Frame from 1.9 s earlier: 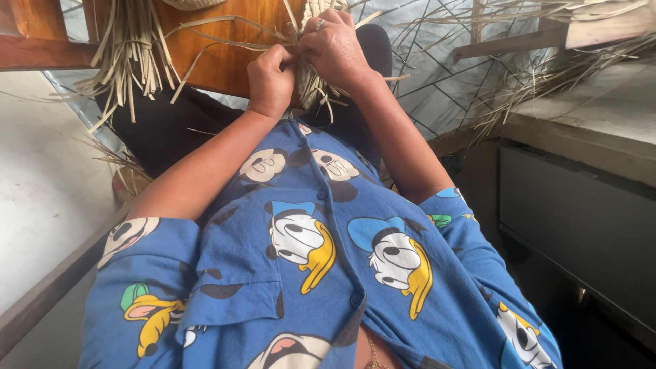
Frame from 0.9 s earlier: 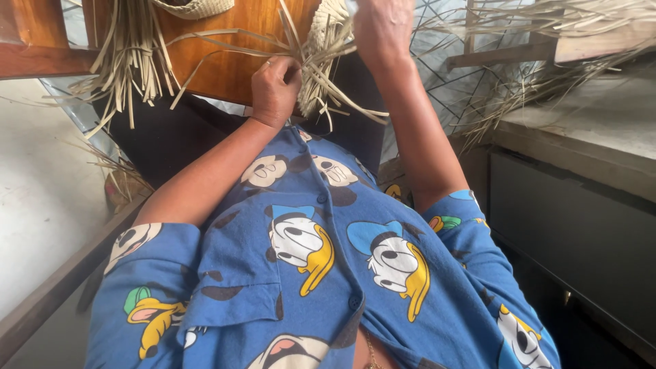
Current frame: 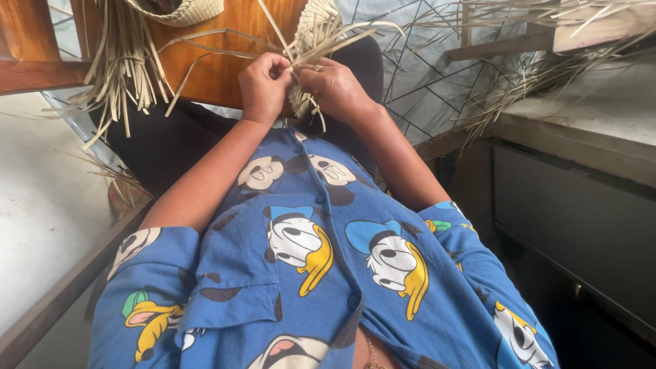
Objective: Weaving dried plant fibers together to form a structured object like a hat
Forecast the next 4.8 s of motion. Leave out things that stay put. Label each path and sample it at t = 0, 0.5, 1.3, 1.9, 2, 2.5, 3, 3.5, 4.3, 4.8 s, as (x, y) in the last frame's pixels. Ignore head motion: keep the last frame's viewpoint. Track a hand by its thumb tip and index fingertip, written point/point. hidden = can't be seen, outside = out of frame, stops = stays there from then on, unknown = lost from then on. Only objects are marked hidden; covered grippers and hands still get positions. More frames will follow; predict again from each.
left hand: (285, 73)/(289, 70) (287, 70)/(291, 67) (291, 64)/(290, 69) (295, 62)/(293, 63) (291, 65)/(287, 67) (291, 60)/(290, 65) (291, 59)/(293, 60) (296, 63)/(297, 63) (306, 64)/(299, 62) (300, 61)/(295, 68)
right hand: (310, 80)/(309, 87) (302, 77)/(301, 74) (303, 44)/(305, 56) (295, 38)/(296, 37) (301, 40)/(304, 40) (307, 83)/(307, 82) (310, 71)/(311, 76) (314, 15)/(315, 36) (302, 40)/(295, 39) (292, 66)/(291, 63)

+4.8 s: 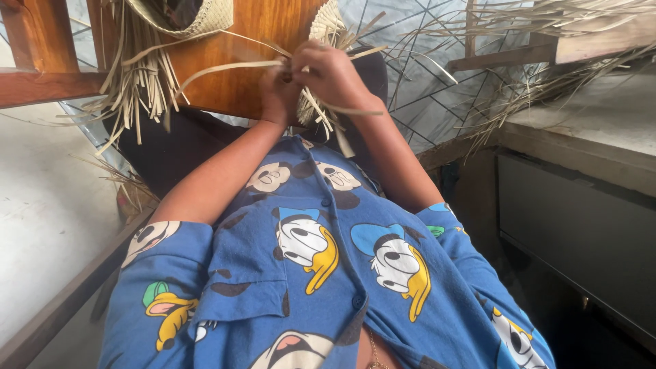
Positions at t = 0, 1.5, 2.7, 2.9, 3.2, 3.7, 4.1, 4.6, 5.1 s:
partly woven straw piece with loose strands: (318, 64) (317, 57) (328, 62) (330, 62) (329, 64) (333, 63) (332, 65) (334, 61) (341, 60)
left hand: (305, 69)/(300, 76) (292, 73)/(287, 81) (305, 78)/(300, 89) (315, 74)/(303, 89) (318, 74)/(299, 89) (323, 79)/(308, 90) (320, 75)/(306, 87) (319, 73)/(321, 84) (320, 68)/(320, 77)
right hand: (298, 74)/(297, 71) (307, 77)/(319, 89) (312, 77)/(305, 70) (308, 68)/(314, 69) (310, 63)/(322, 61) (342, 48)/(350, 47) (342, 46)/(347, 45) (326, 76)/(325, 79) (329, 73)/(326, 75)

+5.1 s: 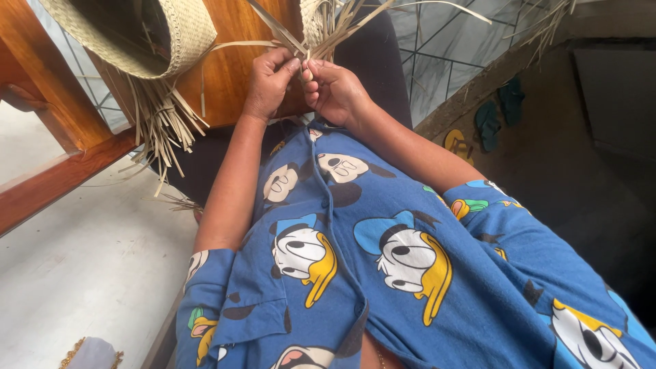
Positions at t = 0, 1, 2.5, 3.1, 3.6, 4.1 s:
left hand: (298, 61)/(299, 71) (302, 62)/(309, 58) (300, 60)/(300, 64) (306, 58)/(303, 69) (307, 56)/(303, 70) (306, 68)/(303, 77)
right hand: (308, 62)/(305, 65) (313, 61)/(312, 64) (319, 45)/(310, 40) (316, 54)/(315, 56) (314, 55)/(313, 51) (325, 46)/(329, 50)

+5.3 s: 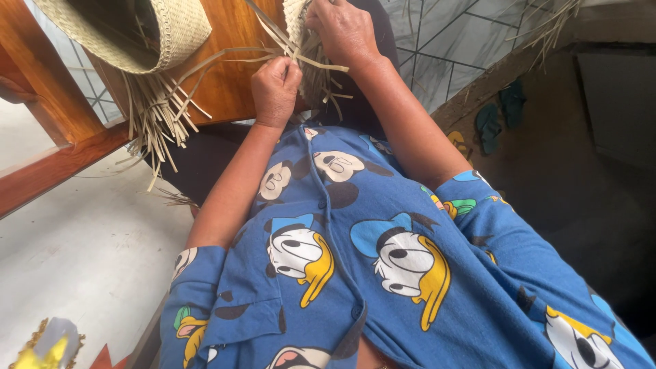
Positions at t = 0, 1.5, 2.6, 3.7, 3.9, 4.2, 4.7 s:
left hand: (292, 66)/(288, 81) (288, 70)/(268, 79) (293, 68)/(276, 85) (290, 64)/(265, 79) (289, 61)/(264, 79) (289, 63)/(266, 81) (298, 68)/(279, 89)
right hand: (311, 17)/(317, 18) (293, 59)/(292, 59) (298, 77)/(292, 65) (297, 76)/(303, 71) (300, 71)/(298, 71) (304, 65)/(300, 67) (308, 55)/(310, 53)

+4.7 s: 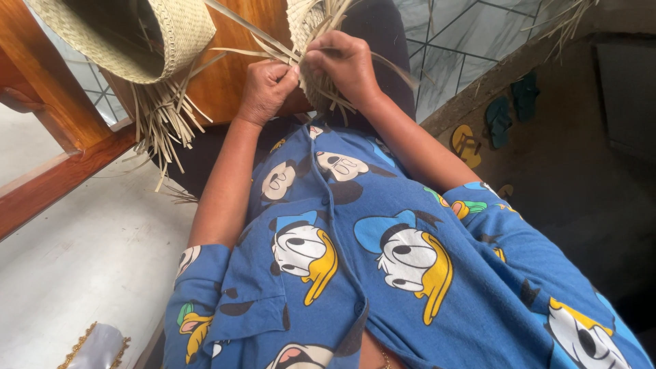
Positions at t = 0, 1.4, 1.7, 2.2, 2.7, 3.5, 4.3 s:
partly woven straw piece with loose strands: (310, 49) (320, 46) stops
left hand: (297, 67)/(278, 90) (309, 61)/(302, 73) (310, 60)/(302, 72) (315, 59)/(310, 66) (313, 58)/(310, 64) (314, 55)/(307, 69) (316, 54)/(307, 69)
right hand: (305, 54)/(308, 52) (321, 69)/(319, 76) (320, 73)/(318, 78) (328, 59)/(331, 55) (331, 62)/(326, 56) (329, 48)/(329, 47) (327, 54)/(322, 49)

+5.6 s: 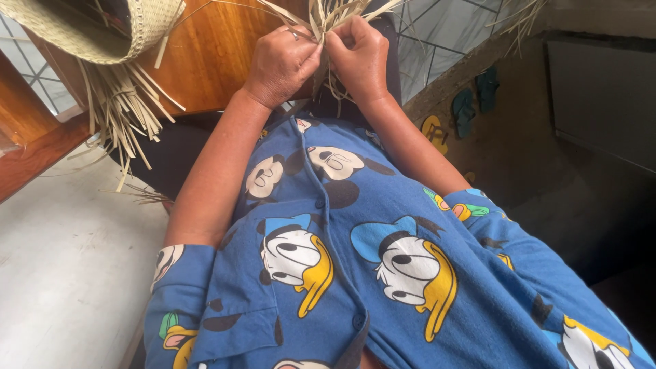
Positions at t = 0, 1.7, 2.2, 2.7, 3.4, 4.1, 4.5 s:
partly woven straw piece with loose strands: (323, 33) (319, 34) (319, 30) (316, 28) (311, 20) stops
left hand: (320, 44)/(306, 58) (306, 43)/(295, 61) (300, 40)/(291, 62) (295, 39)/(287, 60) (296, 35)/(283, 49) (294, 35)/(292, 43) (289, 33)/(292, 39)

